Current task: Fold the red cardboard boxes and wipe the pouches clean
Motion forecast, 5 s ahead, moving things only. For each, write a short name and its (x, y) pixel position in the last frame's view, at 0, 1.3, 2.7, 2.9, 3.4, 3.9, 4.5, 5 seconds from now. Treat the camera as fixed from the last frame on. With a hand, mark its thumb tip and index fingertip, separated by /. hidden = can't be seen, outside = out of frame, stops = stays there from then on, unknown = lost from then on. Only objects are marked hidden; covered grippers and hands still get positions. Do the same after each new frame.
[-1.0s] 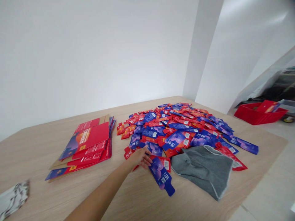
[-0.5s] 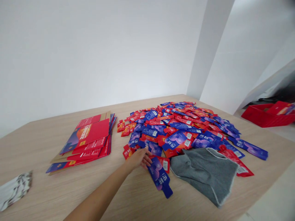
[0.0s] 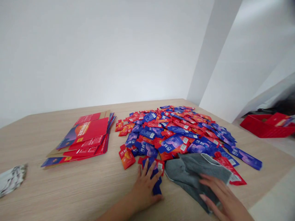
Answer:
blue-purple pouch: (155, 179) (139, 161) (148, 163) (142, 168) (147, 180) (148, 177) (148, 174) (144, 181)
gray cloth: hidden (180, 194) (174, 157) (177, 161) (172, 173) (159, 184) (176, 171) (170, 178)
left hand: (162, 201)/(162, 171) (128, 176)/(136, 162) (138, 173)/(141, 173) (135, 171)/(135, 177) (145, 180)/(143, 182) (143, 180)/(141, 188) (136, 180)/(140, 172) (141, 180)/(138, 175)

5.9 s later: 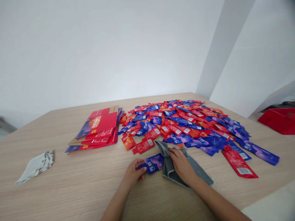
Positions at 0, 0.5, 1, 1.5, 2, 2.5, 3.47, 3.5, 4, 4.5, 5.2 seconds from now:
gray cloth: (181, 163) (178, 163) (164, 172) (171, 170) (174, 165) (173, 166) (169, 162) (169, 160) (165, 142) (164, 131) (171, 145)
red cardboard box: (98, 123) (98, 123) (98, 123) (98, 123) (98, 123) (98, 123) (98, 123) (98, 123) (96, 124) (96, 123) (127, 123)
left hand: (148, 168)/(145, 163) (142, 167)/(147, 167) (146, 169)/(150, 163) (145, 168)/(153, 168) (157, 155)/(160, 149) (159, 162)/(162, 154) (155, 161)/(159, 161) (153, 160)/(156, 160) (114, 131)/(106, 125) (111, 124)/(110, 125) (69, 115)/(77, 119)
right hand: (173, 159)/(166, 151) (177, 151)/(176, 142) (156, 175)/(147, 161) (163, 168)/(157, 159) (165, 160)/(163, 151) (159, 163)/(156, 152) (156, 162)/(152, 154) (156, 160)/(153, 152) (162, 140)/(160, 134) (163, 131)/(161, 126) (174, 126)/(172, 120)

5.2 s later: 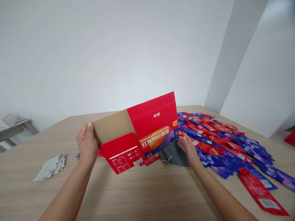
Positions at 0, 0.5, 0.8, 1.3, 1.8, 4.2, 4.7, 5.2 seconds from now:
red cardboard box: (136, 134) (147, 152) (144, 152) (154, 166) (142, 163) (138, 155) (141, 149) (136, 168)
right hand: (181, 139)/(179, 133) (186, 142)/(181, 134) (183, 149)/(179, 138) (185, 148)/(178, 138) (175, 148)/(166, 141) (164, 186)/(157, 173) (161, 183)/(155, 166) (165, 179)/(157, 166)

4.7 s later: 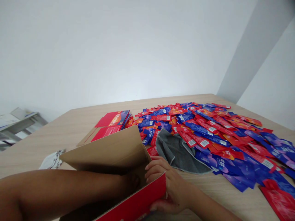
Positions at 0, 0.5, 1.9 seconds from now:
red cardboard box: (116, 181) (111, 199) (115, 202)
right hand: (152, 217)/(147, 185) (158, 211)/(149, 188) outside

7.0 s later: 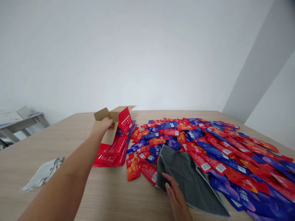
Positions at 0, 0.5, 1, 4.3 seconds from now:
red cardboard box: (113, 145) (113, 145) (106, 139) outside
right hand: (166, 184)/(163, 175) (165, 185)/(161, 177) (165, 185)/(160, 178) outside/(187, 207)

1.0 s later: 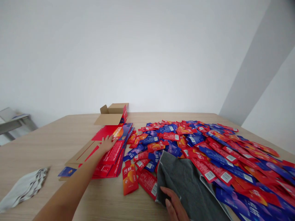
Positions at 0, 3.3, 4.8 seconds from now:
red cardboard box: (100, 146) outside outside
right hand: (167, 199)/(161, 190) outside unknown

